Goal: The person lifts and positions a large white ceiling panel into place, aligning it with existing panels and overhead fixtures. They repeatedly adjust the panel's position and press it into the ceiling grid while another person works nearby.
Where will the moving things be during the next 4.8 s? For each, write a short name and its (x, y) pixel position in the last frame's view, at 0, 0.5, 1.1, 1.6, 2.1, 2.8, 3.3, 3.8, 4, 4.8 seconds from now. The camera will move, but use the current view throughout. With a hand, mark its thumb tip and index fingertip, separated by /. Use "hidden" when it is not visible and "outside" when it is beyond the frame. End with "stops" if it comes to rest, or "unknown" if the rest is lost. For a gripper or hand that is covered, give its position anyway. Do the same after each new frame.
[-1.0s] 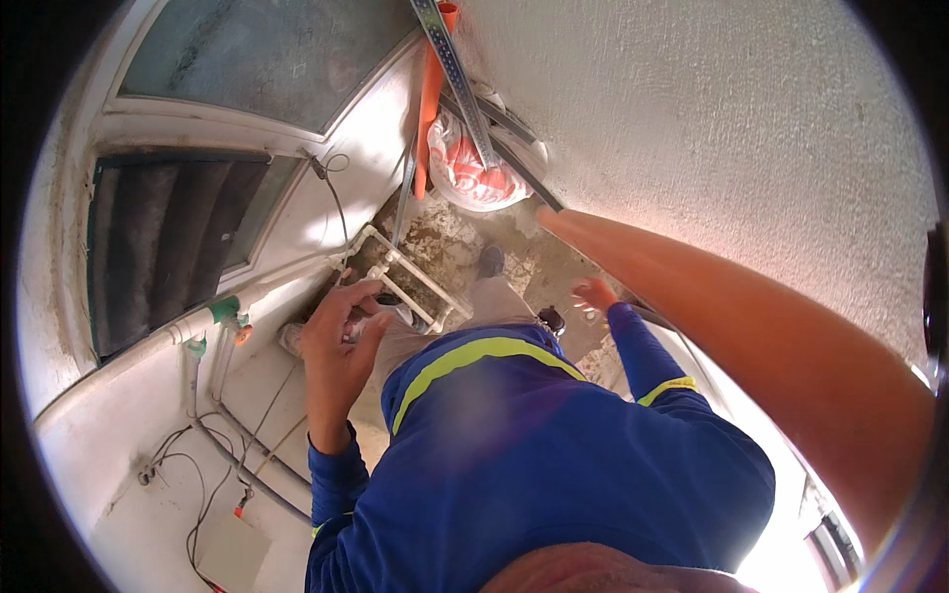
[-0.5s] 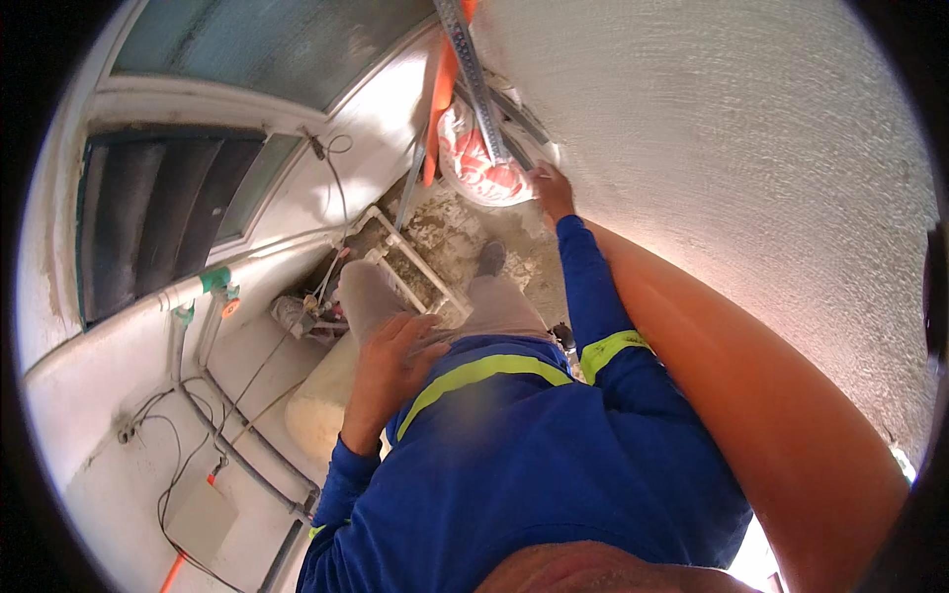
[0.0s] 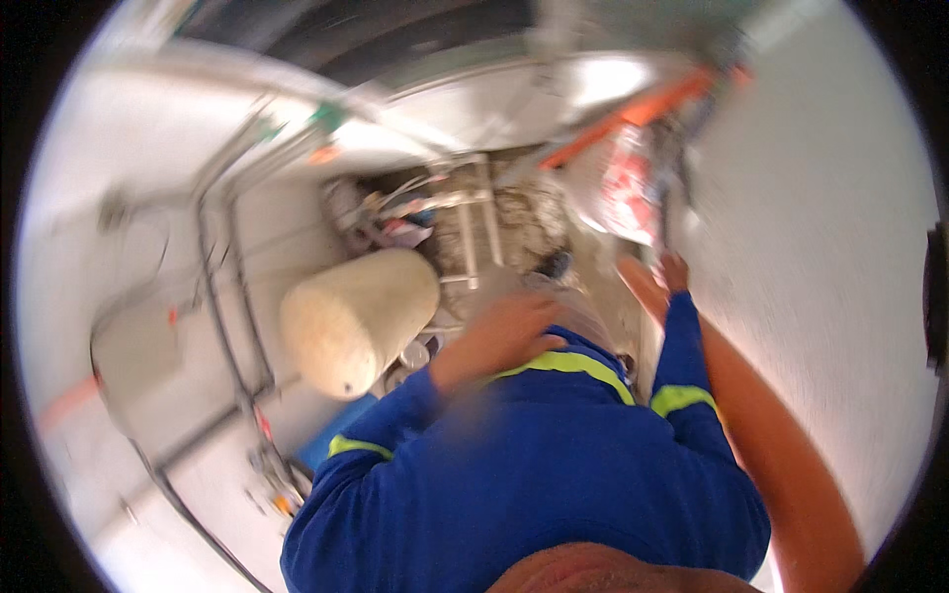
black-handled screwdriver: hidden hidden hidden hidden hidden hidden hidden (592, 546) (577, 509) (503, 372)
left hand: (558, 345)/(564, 311) (477, 388)/(462, 369) (549, 414)/(560, 412) (579, 541)/(580, 544) outside (674, 590)/outside (656, 589)/outside (571, 531)/(577, 521) (591, 518)/(590, 512) (490, 379)/(490, 348)
right hand: (656, 252)/(657, 252) (548, 255)/(544, 249) (480, 268)/(480, 259) (476, 404)/(475, 397) (528, 514)/(525, 511) (553, 538)/(551, 536) (530, 565)/(529, 567) (587, 543)/(599, 542) (568, 516)/(608, 511) (502, 390)/(492, 356)

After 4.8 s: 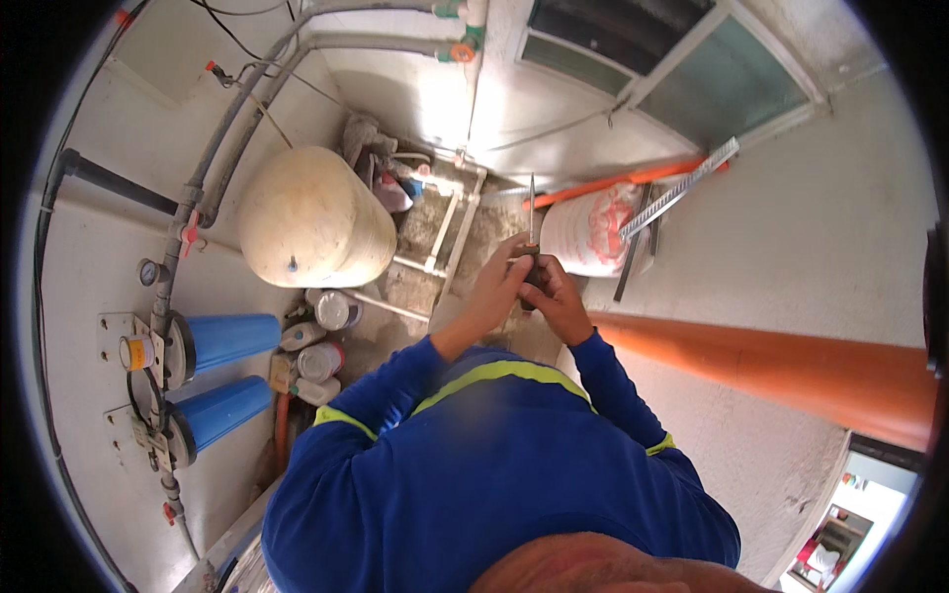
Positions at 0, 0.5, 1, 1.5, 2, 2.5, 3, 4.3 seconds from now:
left hand: (523, 264)/(523, 246) (424, 193)/(427, 186) (413, 212)/(412, 208) (414, 213)/(412, 211) (411, 219)/(412, 218) (404, 235)/(405, 235) (403, 234)/(405, 231) (336, 172)/(335, 164)

